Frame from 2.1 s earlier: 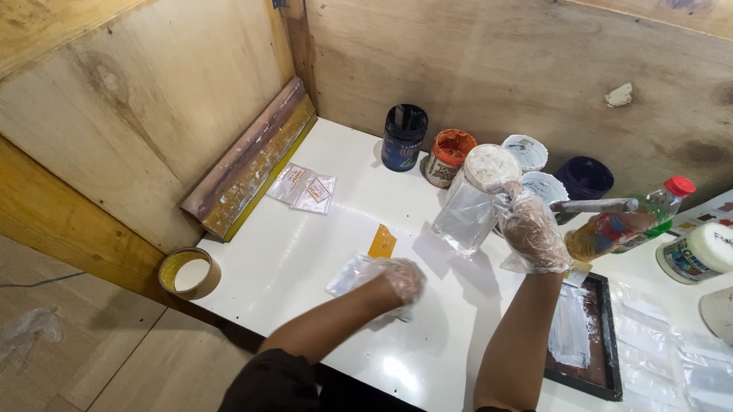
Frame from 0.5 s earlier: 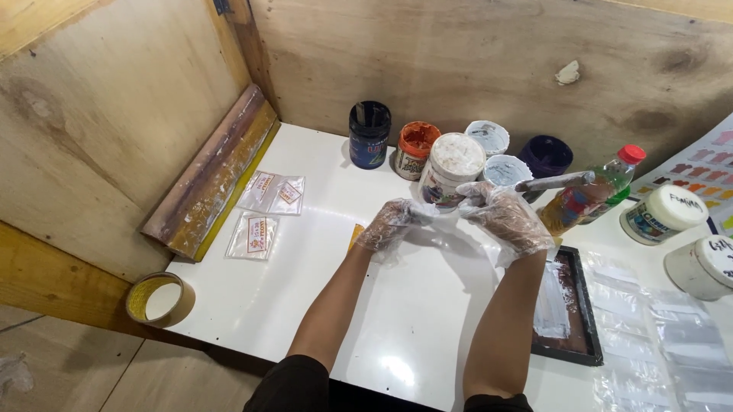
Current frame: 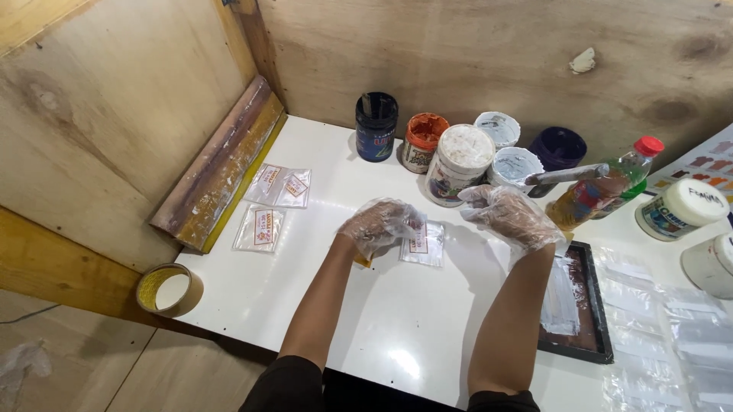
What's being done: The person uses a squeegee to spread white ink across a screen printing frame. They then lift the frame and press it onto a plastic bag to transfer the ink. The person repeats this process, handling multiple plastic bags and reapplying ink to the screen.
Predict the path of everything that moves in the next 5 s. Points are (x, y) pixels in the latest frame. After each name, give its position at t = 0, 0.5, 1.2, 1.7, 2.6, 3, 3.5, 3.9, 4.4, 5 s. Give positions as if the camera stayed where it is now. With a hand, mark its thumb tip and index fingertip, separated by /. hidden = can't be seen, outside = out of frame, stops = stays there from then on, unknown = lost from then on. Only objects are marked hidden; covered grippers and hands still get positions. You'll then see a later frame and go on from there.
left hand: (408, 246)/(420, 233) (407, 262)/(404, 250) (413, 245)/(404, 247) (417, 260)/(416, 248) (422, 227)/(418, 212) (417, 223)/(414, 217) (419, 227)/(417, 223) (418, 237)/(413, 217) (422, 237)/(412, 217) (429, 245)/(422, 237)
right hand: (459, 216)/(463, 196) (440, 239)/(439, 226) (432, 253)/(438, 243) (446, 244)/(442, 245) (444, 231)/(448, 221) (450, 237)/(451, 232) (448, 226)/(453, 222) (444, 229)/(453, 226) (424, 259)/(430, 251) (446, 243)/(453, 246)

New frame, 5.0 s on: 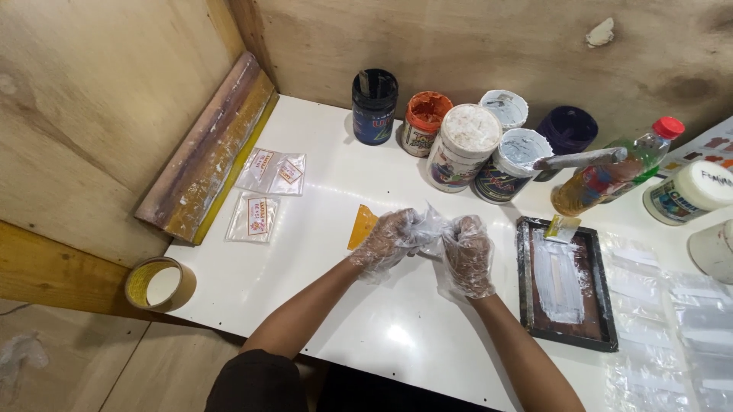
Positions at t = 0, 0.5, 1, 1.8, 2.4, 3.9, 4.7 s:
folded stack of long clear plastic bags: (428, 233) (417, 200) (396, 198) (397, 175) (391, 174) (430, 191) (398, 204)
clear plastic wrapper with red label: (428, 228) (417, 200) (401, 197) (403, 175) (395, 169) (425, 187) (389, 189)
left hand: (429, 236)/(422, 228) (409, 209)/(403, 203) (399, 193)/(395, 189) (408, 171)/(409, 172) (404, 185)/(404, 179) (412, 186)/(404, 181) (377, 150)/(373, 142)
right hand: (446, 231)/(453, 234) (469, 217)/(480, 216) (448, 218)/(460, 212) (446, 214)/(444, 212) (422, 241)/(426, 212) (447, 212)/(452, 198) (419, 236)/(452, 196)

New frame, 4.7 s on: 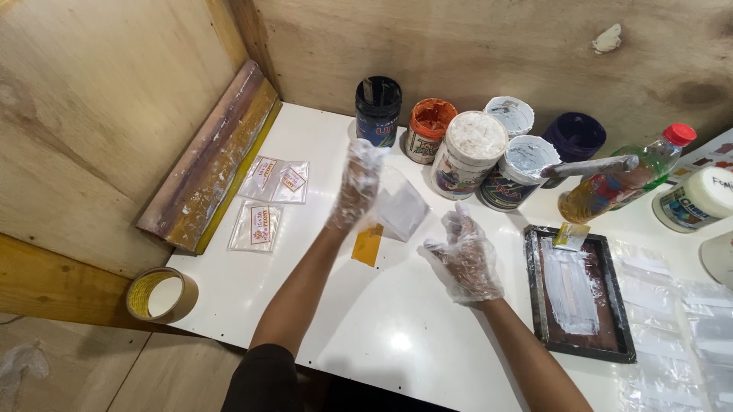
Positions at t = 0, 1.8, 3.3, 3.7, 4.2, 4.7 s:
folded stack of long clear plastic bags: (402, 212) (404, 229) (469, 249) (438, 247) stops
clear plastic wrapper with red label: (393, 197) (271, 196) stops
left hand: (380, 158)/(376, 149) (369, 184)/(375, 169) (434, 272)/(421, 255) (379, 227)/(372, 240) (407, 221)/(409, 214) (420, 226)/(422, 231)
right hand: (423, 245)/(457, 204) (421, 245)/(434, 226) (516, 263)/(527, 250) (512, 270)/(513, 249) (509, 270)/(511, 241) (514, 266)/(515, 243)

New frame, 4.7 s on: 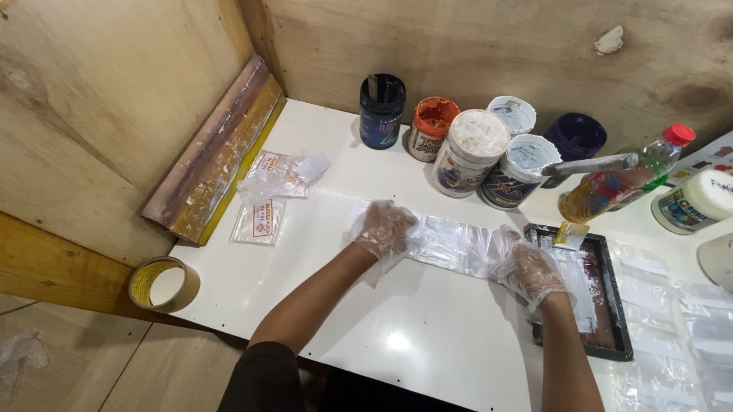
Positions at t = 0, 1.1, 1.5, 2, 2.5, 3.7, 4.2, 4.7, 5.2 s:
folded stack of long clear plastic bags: (441, 243) (439, 242) (410, 245) (333, 223) (334, 220) (316, 224) (327, 224) (325, 226) (317, 224)
single long clear plastic bag: hidden hidden hidden hidden hidden (375, 218) (385, 185) (483, 188) (462, 241)
left hand: (422, 223)/(424, 227) (326, 232)/(391, 207) (371, 224)/(377, 212) (273, 177)/(272, 183) (272, 162)/(269, 161) (391, 212)/(385, 207) (376, 223)/(374, 218) (373, 236)/(361, 218) (393, 236)/(383, 200)
right hand: (514, 266)/(516, 244) (507, 267)/(510, 240) (476, 259)/(481, 250) (454, 251)/(454, 251) (455, 249)/(457, 250) (389, 218)/(389, 213) (436, 178)/(439, 183) (564, 201)/(562, 210) (532, 274)/(526, 256)

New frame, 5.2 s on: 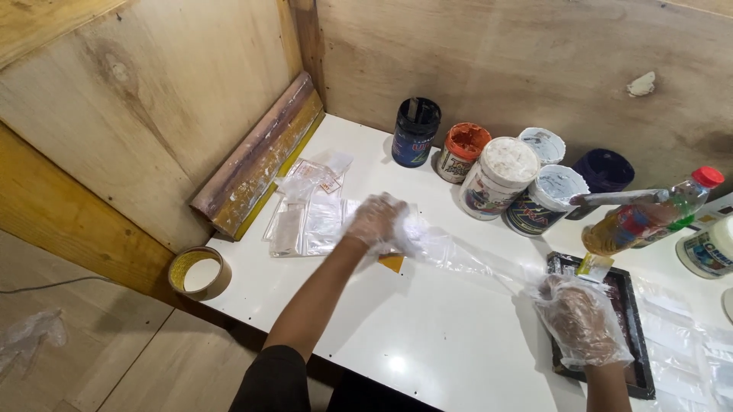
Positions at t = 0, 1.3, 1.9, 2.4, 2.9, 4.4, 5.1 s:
single long clear plastic bag: (475, 259) (494, 282) (488, 267) stops
black screen printing frame: (599, 323) (599, 323) (586, 323) (626, 318) (622, 315) (617, 312) (623, 310)
left hand: (410, 246)/(402, 211) (465, 300)/(455, 275) (469, 323)/(457, 288) (474, 330)/(462, 291) (507, 358)/(507, 306) (535, 400)/(570, 365) (539, 397)/(583, 368)
right hand: (544, 299)/(538, 281) (518, 319)/(529, 299) (612, 318)/(631, 322) (648, 313)/(663, 317) (665, 313)/(667, 319) (674, 315)/(675, 322) (675, 316)/(676, 323)

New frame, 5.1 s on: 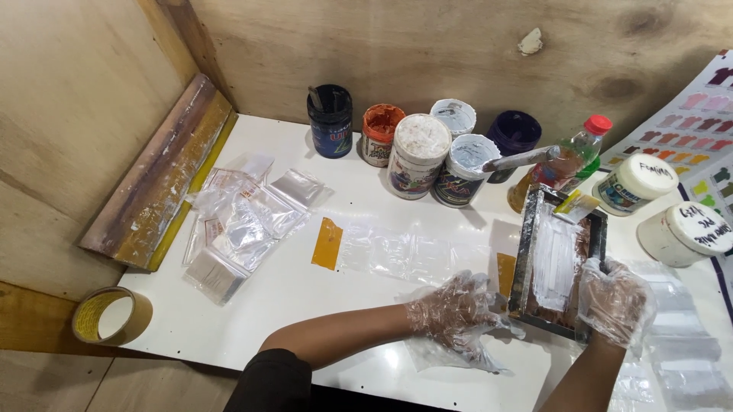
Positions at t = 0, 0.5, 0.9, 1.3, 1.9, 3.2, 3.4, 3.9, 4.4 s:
black screen printing frame: (557, 262) (553, 261) (556, 261) (559, 261) (506, 268) (484, 280) stops
small yellow squeegee: (575, 206) (575, 206) (575, 206) (575, 206) (575, 206) (575, 206) (479, 224) (483, 239) (482, 294)
left hand: (486, 366)/(521, 329) (482, 364)/(515, 332) (478, 364)/(513, 334) (479, 368)/(510, 342) (446, 266)/(445, 245) (458, 287)/(458, 231) (460, 257)/(451, 223) (453, 276)/(457, 237) (461, 295)/(454, 228)
right hand: (599, 260)/(601, 265) (596, 257)/(599, 262) (596, 258)/(599, 263) (596, 259)/(600, 261) (536, 265)/(540, 260) (508, 239)/(508, 222) (478, 213)/(485, 207) (488, 244)/(494, 233) (480, 297)/(481, 294)

